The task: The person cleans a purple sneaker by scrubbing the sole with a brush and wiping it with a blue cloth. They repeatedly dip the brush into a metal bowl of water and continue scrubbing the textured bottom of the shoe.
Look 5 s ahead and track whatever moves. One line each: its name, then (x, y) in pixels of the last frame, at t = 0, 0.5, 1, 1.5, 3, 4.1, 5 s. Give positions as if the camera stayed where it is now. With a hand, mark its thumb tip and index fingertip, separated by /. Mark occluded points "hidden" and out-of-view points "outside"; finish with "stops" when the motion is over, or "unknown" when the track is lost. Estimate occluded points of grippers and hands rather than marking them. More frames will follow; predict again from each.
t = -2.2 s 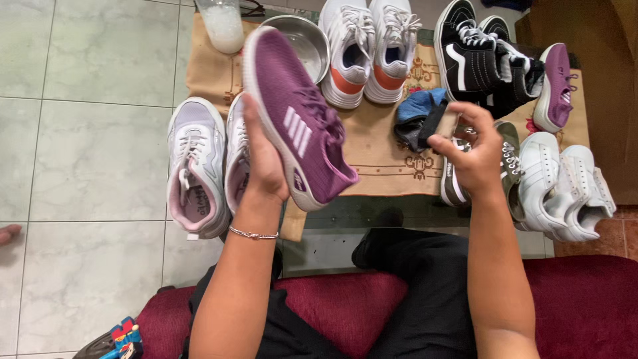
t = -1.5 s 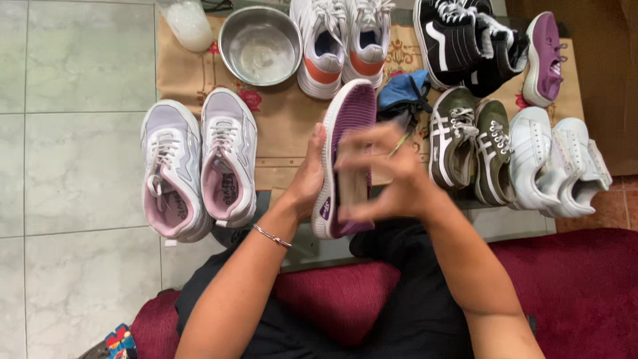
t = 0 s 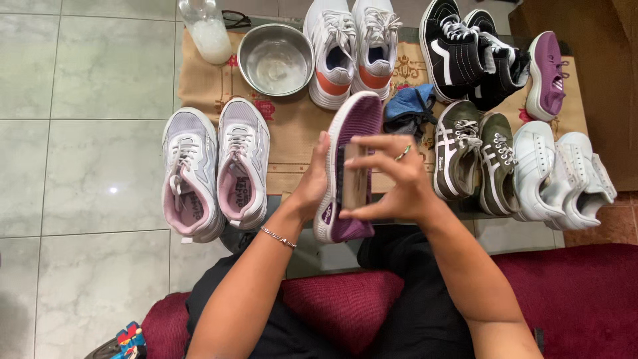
purple knit sneaker: (349, 165) (324, 141) (338, 150) (335, 152) (222, 130) (271, 126) (340, 147)
wooden shoe brush: (352, 177) (372, 179) (437, 112) (433, 113) (272, 70) (415, 25) (375, 109)
left hand: (322, 127)/(370, 145) (288, 118)/(336, 111) (308, 128)/(342, 122) (312, 122)/(340, 115) (159, 118)/(195, 91) (223, 103)/(256, 81) (314, 128)/(355, 124)
right hand: (339, 218)/(348, 167) (371, 225)/(379, 160) (480, 114)/(436, 98) (473, 108)/(428, 99) (253, 69)/(285, 41) (467, 12)/(407, 16) (361, 146)/(402, 82)

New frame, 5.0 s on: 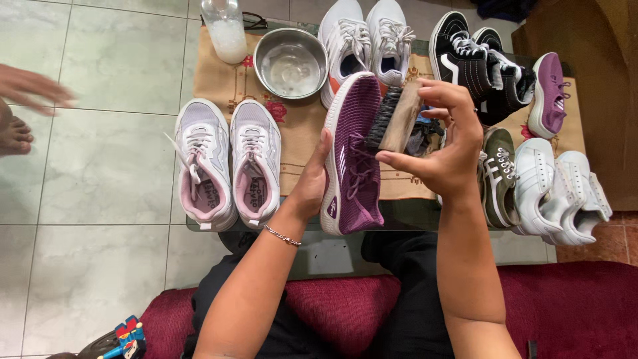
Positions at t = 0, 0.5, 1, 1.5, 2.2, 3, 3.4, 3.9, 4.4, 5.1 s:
purple knit sneaker: (353, 153) (358, 149) (369, 164) (346, 146) (356, 158) (372, 161) (371, 163) (375, 164) (373, 162) (360, 143)
wooden shoe brush: (395, 118) (372, 129) (391, 123) (357, 188) (396, 97) (401, 101) (397, 104) (395, 120) (395, 122) (492, 87)
left hand: (330, 133)/(369, 131) (329, 130)/(382, 129) (347, 138)/(391, 158) (319, 119)/(366, 128) (332, 128)/(375, 131) (350, 135)/(388, 140) (347, 133)/(393, 144) (347, 138)/(393, 148) (350, 141)/(383, 142) (326, 125)/(368, 124)
right hand: (378, 153)/(422, 94) (349, 170)/(393, 104) (365, 163)/(410, 113) (360, 233)/(361, 178) (368, 134)/(418, 97) (373, 132)/(437, 87) (373, 140)/(426, 91) (370, 156)/(418, 106) (373, 153)/(416, 125) (466, 122)/(522, 105)

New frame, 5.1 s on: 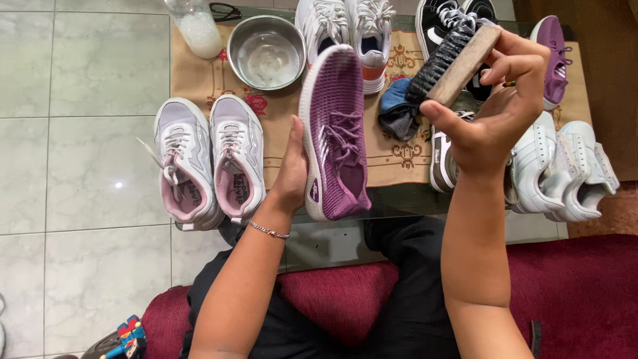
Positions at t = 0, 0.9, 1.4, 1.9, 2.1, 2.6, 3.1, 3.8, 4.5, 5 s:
purple knit sneaker: (335, 133) (155, 103) (163, 98) (169, 94) (181, 93) (206, 88) (177, 92) (207, 90) (282, 107) (264, 103)
wooden shoe brush: (455, 63) (270, 50) (272, 57) (259, 16) (269, 14) outside outside outside (270, 7) (254, 118)
left hand: (296, 117)/(342, 112) (97, 135)/(151, 80) (102, 129)/(158, 74) (103, 123)/(165, 71) (113, 122)/(182, 73) (137, 110)/(204, 60) (104, 119)/(175, 63) (137, 105)/(203, 62) (230, 104)/(279, 74) (216, 104)/(276, 83)
right hand: (428, 104)/(489, 81) (249, 54)/(280, 28) (244, 67)/(276, 34) (236, 2)/(276, 12) outside/(292, 10) outside outside outside (251, 68)/(307, 46) (262, 168)/(283, 125)

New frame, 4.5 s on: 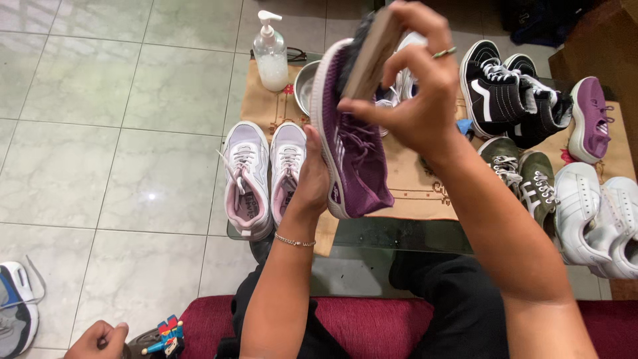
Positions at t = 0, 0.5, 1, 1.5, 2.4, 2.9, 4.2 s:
purple knit sneaker: (349, 135) (334, 129) (361, 152) (365, 150) (383, 158) (400, 163) (399, 162)
wooden shoe brush: (367, 56) (332, 141) (373, 90) (370, 173) (404, 131) (448, 106) (417, 142)
left hand: (309, 128)/(348, 107) (295, 127)/(345, 114) (322, 137)/(359, 123) (327, 137)/(371, 128) (349, 149)/(365, 142) (377, 149)/(406, 146) (371, 151)/(411, 165)
right hand: (342, 100)/(391, 86) (331, 184)/(356, 148) (356, 137)/(403, 94) (362, 211)/(389, 174) (406, 127)/(416, 138) (418, 127)/(479, 120) (395, 172)/(436, 151)

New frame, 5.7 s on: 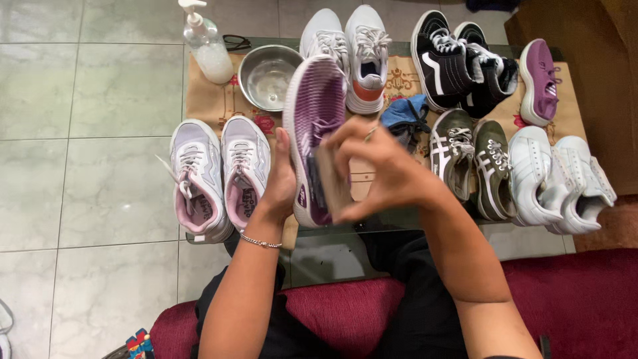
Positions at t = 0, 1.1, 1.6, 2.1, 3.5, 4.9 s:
purple knit sneaker: (316, 138) (330, 148) (348, 163) (347, 156) (363, 168) (303, 131)
wooden shoe brush: (328, 182) (334, 162) (386, 97) (346, 153) (409, 99) (327, 194)
left hand: (278, 129)/(328, 122) (303, 136)/(347, 138) (327, 154)/(357, 168) (323, 139)/(358, 146) (344, 156)/(375, 155) (279, 121)/(318, 116)
right hand: (334, 222)/(349, 177) (322, 198)/(364, 159) (363, 127)/(421, 108) (329, 199)/(386, 154) (379, 127)/(445, 107) (327, 244)/(351, 192)

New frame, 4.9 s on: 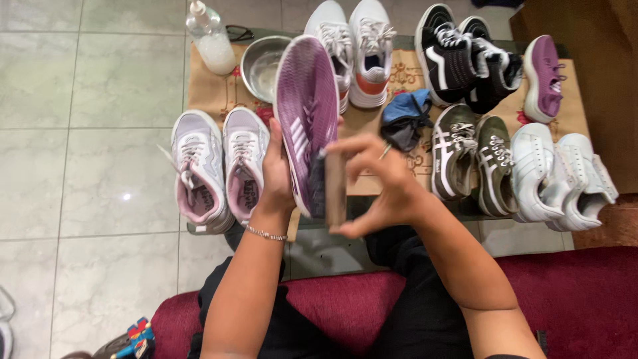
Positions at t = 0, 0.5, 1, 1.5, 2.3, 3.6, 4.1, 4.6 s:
purple knit sneaker: (306, 125) (339, 141) (300, 115) (276, 112) (352, 141) (361, 150) (324, 134) (340, 141)
wooden shoe brush: (329, 187) (405, 110) (426, 91) (357, 159) (357, 159) (357, 159) (357, 159) hidden
blue and grey cloth: (405, 119) (405, 119) (405, 119) (405, 118) (422, 120) (385, 105) (348, 202) (344, 143)
left hand: (282, 113)/(321, 110) (305, 131)/(347, 137) (266, 117)/(312, 104) (242, 116)/(272, 94) (329, 143)/(353, 153) (351, 157)/(358, 126) (292, 132)/(332, 120) (327, 160)/(347, 140)
right hand: (328, 237)/(354, 185) (383, 148)/(440, 106) (412, 108)/(454, 77) (397, 146)/(414, 95) (444, 95)/(466, 73) (380, 113)/(381, 93) (351, 197)/(339, 191) (345, 147)/(339, 130)

